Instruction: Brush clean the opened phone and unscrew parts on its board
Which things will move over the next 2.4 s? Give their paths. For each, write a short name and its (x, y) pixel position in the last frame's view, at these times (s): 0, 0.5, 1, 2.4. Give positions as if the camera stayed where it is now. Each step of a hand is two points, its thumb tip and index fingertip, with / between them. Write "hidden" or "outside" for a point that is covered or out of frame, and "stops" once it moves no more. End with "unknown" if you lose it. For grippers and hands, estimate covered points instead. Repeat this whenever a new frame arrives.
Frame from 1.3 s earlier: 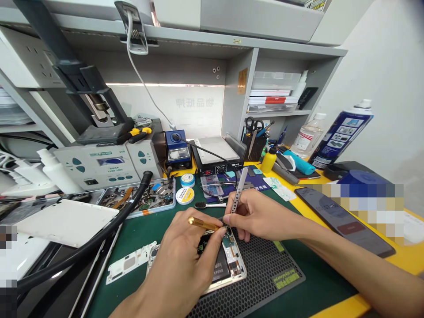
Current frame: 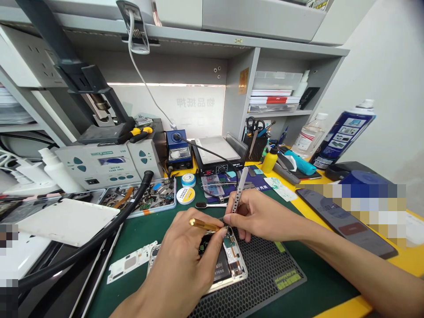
metal tweezers: (238, 194) (239, 194) (239, 194) (247, 196)
gold-handled precision knife: (207, 225) (206, 225) (206, 225) (206, 234)

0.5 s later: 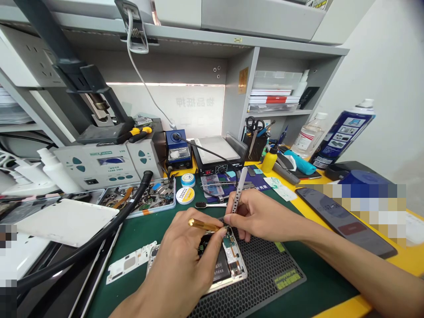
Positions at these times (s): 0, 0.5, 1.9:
metal tweezers: (238, 193) (239, 194) (247, 196)
gold-handled precision knife: (205, 225) (205, 225) (205, 234)

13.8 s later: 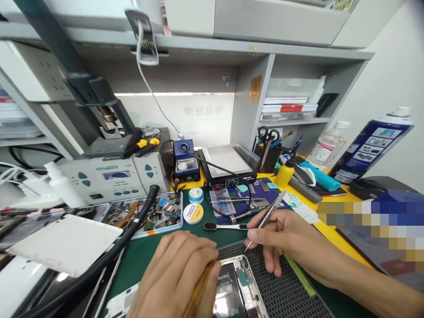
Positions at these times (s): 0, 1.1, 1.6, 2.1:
metal tweezers: (266, 217) (278, 210) (280, 202) (282, 205)
gold-handled precision knife: hidden (177, 231) (221, 221) (239, 263)
opened white phone: (224, 293) (224, 293) (224, 293) (207, 307)
right hand: (246, 234)/(250, 230) (256, 227)/(244, 220) (258, 214)/(249, 211) (260, 216)/(254, 216)

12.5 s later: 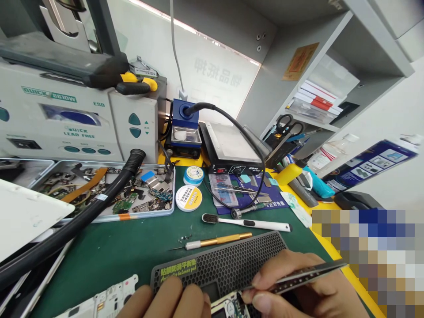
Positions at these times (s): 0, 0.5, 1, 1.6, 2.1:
metal tweezers: hidden (303, 245) (297, 231) (292, 230) (285, 240)

